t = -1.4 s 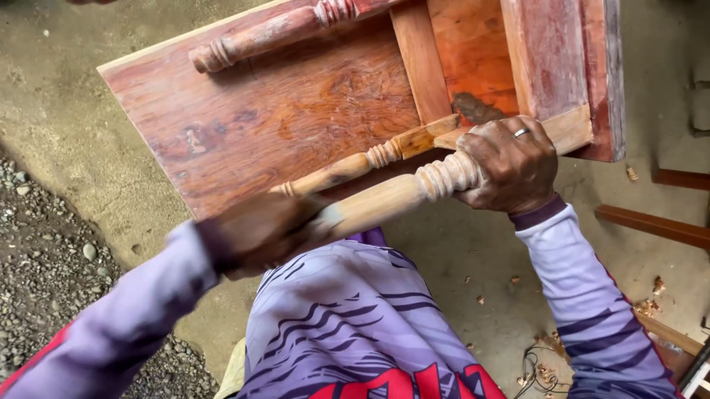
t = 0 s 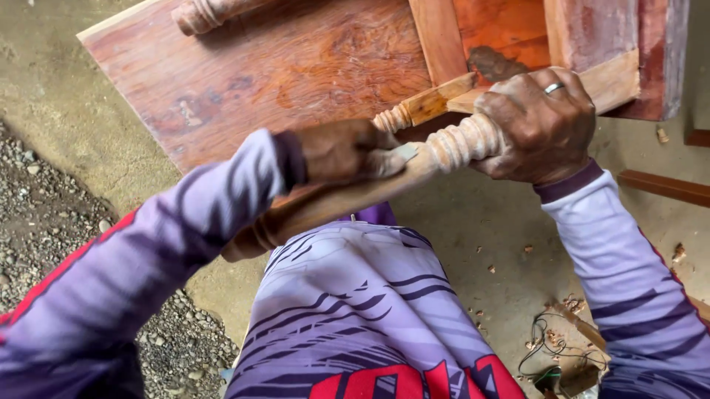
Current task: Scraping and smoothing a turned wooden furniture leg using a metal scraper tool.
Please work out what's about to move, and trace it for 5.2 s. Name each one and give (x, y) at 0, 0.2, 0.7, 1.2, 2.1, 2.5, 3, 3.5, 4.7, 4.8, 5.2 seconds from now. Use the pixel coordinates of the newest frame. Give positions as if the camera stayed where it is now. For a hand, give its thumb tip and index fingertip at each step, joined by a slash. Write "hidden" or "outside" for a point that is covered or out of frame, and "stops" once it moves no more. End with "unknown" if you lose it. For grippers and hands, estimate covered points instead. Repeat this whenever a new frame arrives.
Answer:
small flat metal scraper blade: (404, 153) (296, 206) (329, 189) (320, 197) (326, 194) (343, 194) (337, 188) (341, 168) (345, 233) (352, 234) (352, 238)
left hand: (394, 168)/(392, 170) (302, 219)/(287, 227) (331, 201)/(329, 196) (327, 217)/(329, 209) (326, 219)/(322, 203) (339, 215)/(328, 168) (344, 207)/(333, 169) (345, 192)/(325, 175) (334, 262)/(331, 243) (341, 257)/(334, 247) (340, 271)/(331, 261)
right hand: (463, 145)/(486, 97) (465, 148)/(490, 95) (465, 131)/(498, 104) (468, 131)/(497, 94) (471, 129)/(499, 88) (476, 125)/(503, 85) (478, 117)/(502, 89) (473, 113)/(498, 85) (356, 240)/(371, 221) (346, 240)/(356, 228) (339, 250)/(355, 231)

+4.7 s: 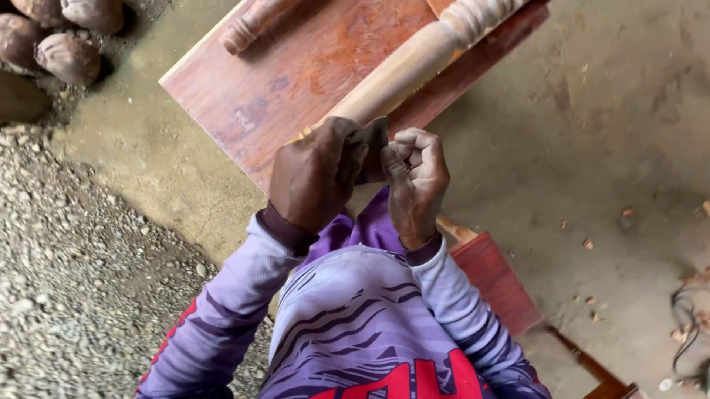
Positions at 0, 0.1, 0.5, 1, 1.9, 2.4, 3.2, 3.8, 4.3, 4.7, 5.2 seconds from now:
small flat metal scraper blade: (374, 133) (382, 137) (380, 131) (367, 150) (368, 150) (369, 150) hidden hidden hidden hidden hidden
left hand: (364, 148)/(358, 126) (371, 144)/(363, 136) (372, 156)/(361, 143) (336, 170)/(332, 151) (316, 184)/(307, 155) (314, 183)/(303, 155) (308, 185)/(299, 160) (306, 171)/(302, 150) (316, 180)/(302, 147) (322, 187)/(302, 148) (331, 191)/(308, 154)
right hand: (388, 149)/(401, 135) (379, 156)/(389, 148) (371, 151)/(385, 137) (361, 152)/(348, 159) (388, 123)/(372, 113) (359, 135)/(329, 132) (465, 56)/(441, 63) (451, 66)/(423, 60) (457, 57)/(424, 59) (390, 121)/(358, 109) (439, 105)/(390, 96)

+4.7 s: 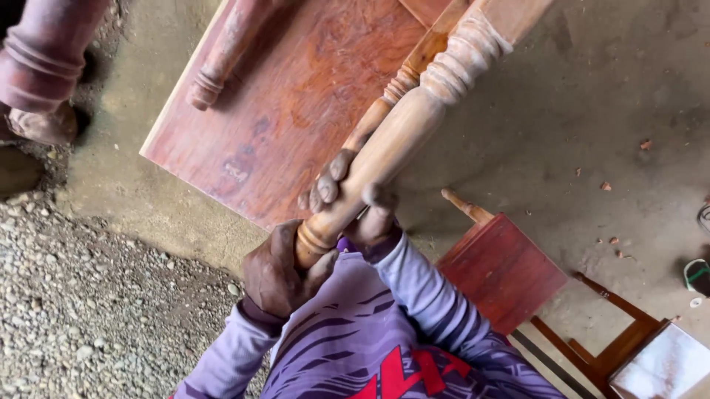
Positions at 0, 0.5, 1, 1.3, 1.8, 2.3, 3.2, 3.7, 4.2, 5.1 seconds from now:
left hand: (335, 253)/(304, 222) (343, 258)/(311, 228) (347, 252)/(315, 222) (348, 254)/(315, 224) (353, 253)/(315, 220) (364, 232)/(329, 204) (354, 222)/(348, 192) (355, 231)/(320, 189) (351, 236)/(319, 188) (345, 233)/(315, 189)
right hand: (381, 186)/(346, 173) (428, 159)/(373, 158) (412, 112)/(393, 104) (387, 134)/(384, 121) (391, 170)/(382, 124) (406, 177)/(372, 139) (360, 202)/(338, 185) (360, 176)/(363, 173) (355, 181)/(353, 175) (377, 188)/(376, 175)

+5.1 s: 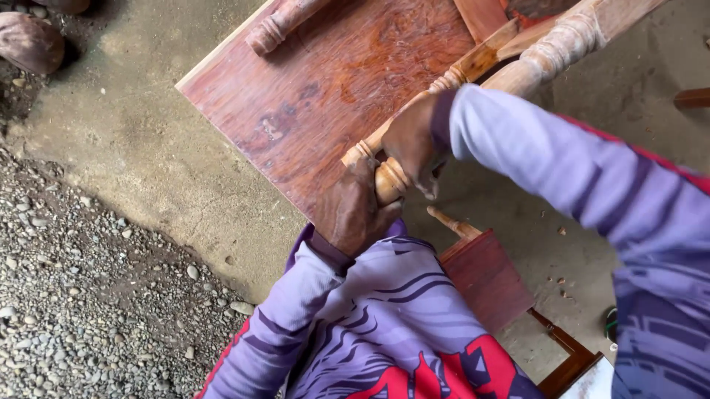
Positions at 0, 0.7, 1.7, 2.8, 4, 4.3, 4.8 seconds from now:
left hand: (398, 203)/(381, 156) (395, 204)/(378, 169) (396, 193)/(380, 149) (389, 196)/(347, 161) (377, 182)/(349, 161) (378, 184)/(348, 163) (376, 214)/(358, 192)
right hand: (423, 173)/(423, 161) (417, 171)/(417, 156) (405, 145)/(386, 130) (398, 159)/(395, 142) (422, 173)/(411, 160) (390, 143)/(392, 138) (409, 182)/(410, 170)

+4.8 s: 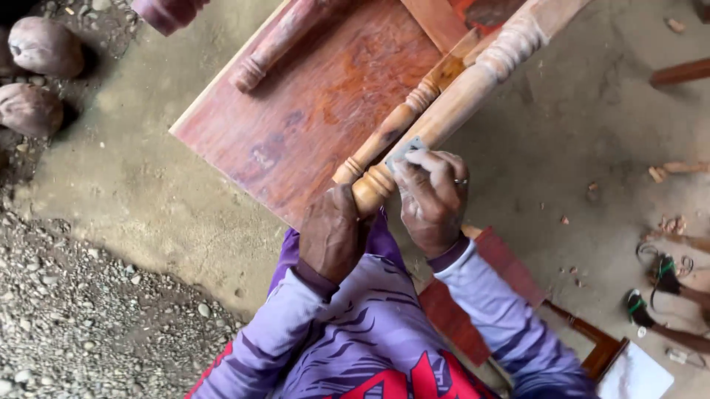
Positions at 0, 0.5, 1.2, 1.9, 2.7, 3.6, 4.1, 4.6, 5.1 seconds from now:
small flat metal scraper blade: (407, 154) (403, 177) (373, 178) (387, 187) (365, 156) (403, 179) (400, 171) stops
left hand: (372, 208)/(352, 190) (356, 238)/(339, 205) (358, 244)/(343, 208) (358, 225)/(342, 192) (383, 190)/(364, 159) (374, 184)/(359, 161) (375, 183)/(359, 162) (375, 176)/(359, 154) (372, 172)/(358, 152)
right hand: (397, 172)/(394, 160) (385, 181)/(403, 184) (406, 197)/(384, 199) (390, 202)/(379, 193) (389, 187)/(371, 170) (398, 191)/(377, 168) (391, 189)/(375, 169) (392, 179)/(376, 160) (396, 179)/(378, 161)

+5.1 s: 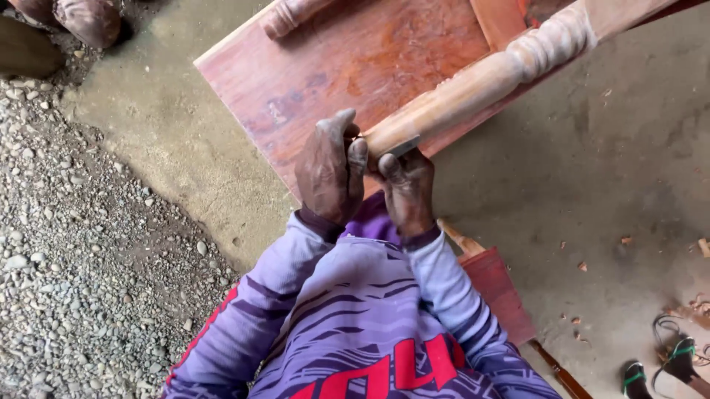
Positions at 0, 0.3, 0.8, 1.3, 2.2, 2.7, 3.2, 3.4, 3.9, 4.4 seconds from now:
small flat metal scraper blade: (402, 147) (402, 152) (402, 152) (406, 148) (415, 140) (404, 137) (402, 122) (401, 125) (424, 112) (472, 64)
left hand: (361, 136)/(350, 110) (361, 138)/(353, 114) (362, 135)/(358, 116) (369, 132)/(366, 117) (374, 148)/(370, 128) (392, 146)/(388, 131) (393, 125)/(385, 118) (389, 136)/(388, 118) (409, 135)/(406, 97) (454, 91)/(444, 49)
right hand: (390, 155)/(379, 136) (380, 157)/(376, 140) (391, 166)/(373, 131) (384, 151)/(366, 134) (406, 151)/(363, 108) (419, 144)/(390, 146) (422, 120)/(395, 128) (423, 124)/(400, 130) (509, 107)/(495, 101) outside

